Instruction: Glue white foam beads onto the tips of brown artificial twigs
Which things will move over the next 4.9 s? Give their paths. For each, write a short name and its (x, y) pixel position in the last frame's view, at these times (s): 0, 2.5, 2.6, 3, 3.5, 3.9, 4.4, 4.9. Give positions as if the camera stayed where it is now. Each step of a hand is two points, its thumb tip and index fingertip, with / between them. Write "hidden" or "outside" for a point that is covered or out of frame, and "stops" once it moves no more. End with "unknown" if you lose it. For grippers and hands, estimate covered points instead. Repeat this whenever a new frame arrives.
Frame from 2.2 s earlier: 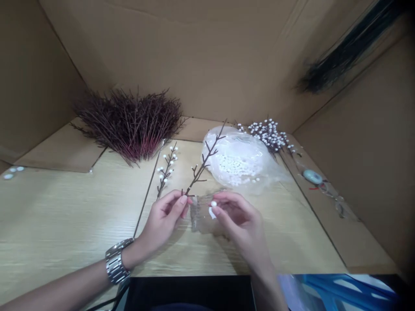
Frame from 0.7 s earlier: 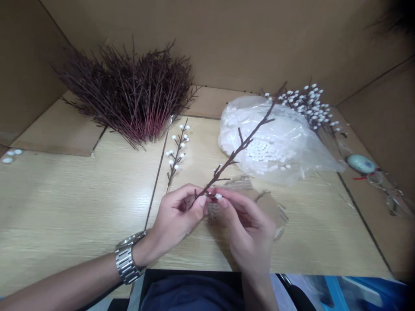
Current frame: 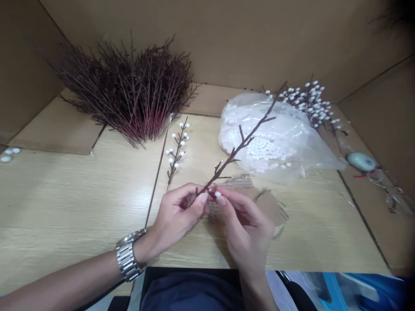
brown artificial twig: (235, 153) (223, 146) (224, 146) (232, 153) (231, 156) (254, 166) (260, 175) (257, 191)
white foam bead: (218, 195) (213, 187) (213, 188) (217, 192) (216, 194) (232, 204) (224, 192) (225, 218)
left hand: (210, 192)/(208, 206) (208, 189)/(205, 197) (208, 189)/(206, 197) (210, 192)/(207, 204) (211, 193)/(208, 207) (214, 198)/(212, 210) (211, 201)/(208, 179) (222, 216)/(219, 209)

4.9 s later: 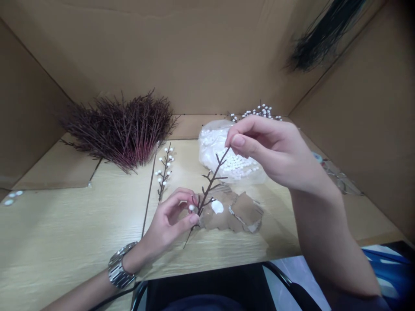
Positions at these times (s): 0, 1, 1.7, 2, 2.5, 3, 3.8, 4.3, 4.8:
brown artificial twig: (209, 187) (203, 187) (205, 178) (208, 176) (211, 174) (222, 176) (232, 181) (233, 181) (229, 179)
white foam bead: (191, 207) (194, 215) (190, 198) (192, 196) (192, 192) (192, 199) (196, 203) stops
white foam bead: hidden hidden hidden hidden hidden (245, 170) (212, 205) (210, 207) (209, 204)
left hand: (198, 213)/(196, 209) (202, 219)/(198, 219) (197, 214)/(201, 206) (195, 207)/(195, 204) (198, 205)/(194, 207) (202, 210)/(198, 217) stops
right hand: (228, 143)/(229, 150) (208, 144)/(216, 154) (228, 131)/(229, 145) (233, 129)/(232, 144) (235, 131)/(234, 144) (244, 171)/(240, 162) (213, 206)/(208, 200) (211, 208)/(208, 203) (213, 208)/(210, 200)

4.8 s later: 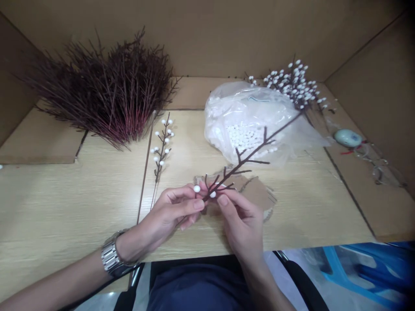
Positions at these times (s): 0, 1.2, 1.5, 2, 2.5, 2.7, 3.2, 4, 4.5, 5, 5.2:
brown artificial twig: (242, 163) (231, 169) (233, 169) (238, 178) (253, 198) (229, 182) (206, 178) (210, 173) (213, 168) stops
white foam bead: (197, 188) (192, 188) (193, 188) (194, 198) (212, 246) (190, 224) hidden hidden hidden hidden hidden
white foam bead: (213, 194) hidden hidden hidden (227, 255) (201, 234) (166, 220) (171, 207) stops
left hand: (206, 203)/(199, 210) (202, 201)/(198, 204) (204, 202)/(196, 207) (205, 205)/(195, 209) (184, 189)/(198, 186) (186, 206)/(196, 189) (191, 200)/(187, 205) (190, 199)/(190, 207) (190, 198)/(193, 199) stops
right hand: (217, 199)/(215, 190) (256, 146)/(249, 149) (312, 136)/(303, 131) (324, 136)/(322, 134) unknown

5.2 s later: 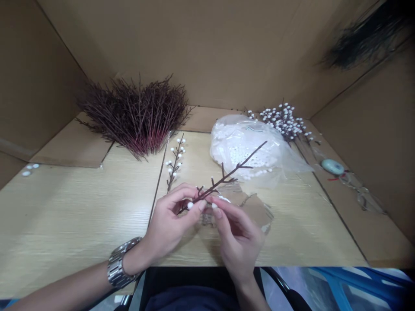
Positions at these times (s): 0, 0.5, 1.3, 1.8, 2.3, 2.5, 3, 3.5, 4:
brown artificial twig: (224, 179) (226, 180) (226, 182) (226, 181) (228, 181) (227, 181) (245, 195) (256, 201) (235, 189)
white foam bead: (190, 206) (191, 206) (189, 206) (193, 205) (196, 204) (197, 204) (212, 219) (228, 218) (211, 213)
white foam bead: (214, 206) (214, 206) (214, 207) (216, 207) (219, 208) (219, 208) (236, 225) (232, 203) (212, 197)
left hand: (204, 203)/(206, 203) (205, 203)/(207, 205) (205, 202)/(204, 204) (208, 203)/(206, 206) (211, 202)/(207, 206) (214, 201)/(209, 208) (220, 212)/(213, 219) (216, 214)/(215, 200) (223, 208)/(215, 215)
right hand: (213, 212)/(215, 201) (212, 212)/(215, 200) (228, 211)/(235, 187) (271, 173)/(264, 169) (266, 170)/(259, 169) (270, 169)/(262, 168) (305, 172)/(295, 170) (307, 160)/(298, 165) (283, 150)/(278, 156)

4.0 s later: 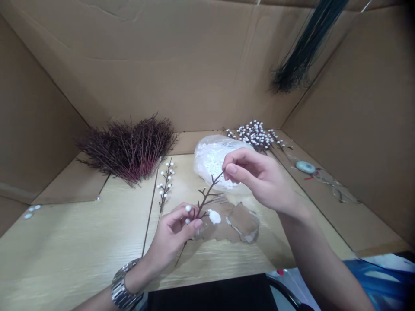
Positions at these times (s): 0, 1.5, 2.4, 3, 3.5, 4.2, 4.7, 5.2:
brown artificial twig: (205, 199) (206, 206) (205, 206) (202, 201) (201, 202) (200, 197) (216, 216) (211, 204)
white foam bead: (187, 221) (177, 228) (179, 229) (180, 220) (179, 221) (181, 220) (183, 230) (180, 226)
white foam bead: (188, 208) (181, 217) (182, 217) (182, 209) (182, 210) (183, 207) (188, 221) (185, 214)
white foam bead: hidden (208, 222) (207, 222) (205, 219) (204, 220) (202, 217) (210, 236) (206, 226)
left hand: (203, 218)/(198, 225) (198, 227)/(189, 233) (198, 227)/(189, 233) (196, 218)/(193, 222) (197, 218)/(191, 225) (197, 216)/(193, 219) (203, 233)/(195, 239) (199, 224)/(194, 230)
right hand: (224, 166)/(224, 170) (207, 223)/(204, 217) (206, 225)/(204, 219) (204, 222)/(204, 215) (203, 222)/(203, 217) (208, 220)/(209, 206) (246, 175)/(241, 176) (247, 174)/(250, 173)

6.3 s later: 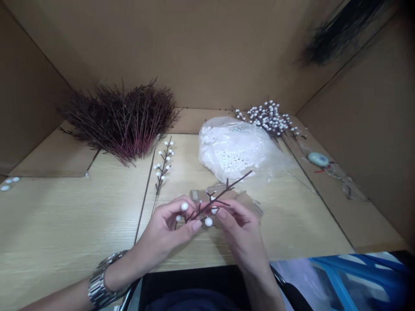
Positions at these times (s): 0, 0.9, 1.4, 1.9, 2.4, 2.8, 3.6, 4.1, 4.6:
brown artificial twig: (215, 200) (217, 198) (213, 195) (216, 194) (216, 193) (216, 193) (214, 194) (213, 195) (220, 207)
white foam bead: (178, 218) (179, 218) (178, 216) (179, 215) (178, 215) (178, 214) (178, 216) (179, 216) (184, 224)
white foam bead: (185, 206) (186, 206) (185, 203) (186, 204) (186, 203) (186, 203) (186, 202) (187, 203) (193, 210)
white foam bead: (208, 222) (208, 222) (206, 219) (206, 218) (206, 218) (207, 218) (207, 218) (208, 218) (214, 232)
white foam bead: (215, 211) (210, 216) (208, 213) (208, 211) (206, 211) (207, 211) (208, 211) (208, 211) (214, 223)
left hand: (203, 220)/(193, 226) (203, 220)/(194, 224) (202, 215)/(192, 222) (201, 216)/(194, 222) (202, 215)/(195, 220) (203, 214)/(196, 219) (203, 213)/(194, 221) (204, 213)/(194, 222) (210, 227)/(195, 231)
right hand: (214, 210)/(209, 205) (211, 214)/(204, 208) (209, 212)/(202, 208) (208, 211)/(203, 206) (208, 209)/(201, 204) (208, 209)/(201, 207) (209, 210)/(204, 205) (214, 209)/(209, 203) (254, 182)/(251, 182)

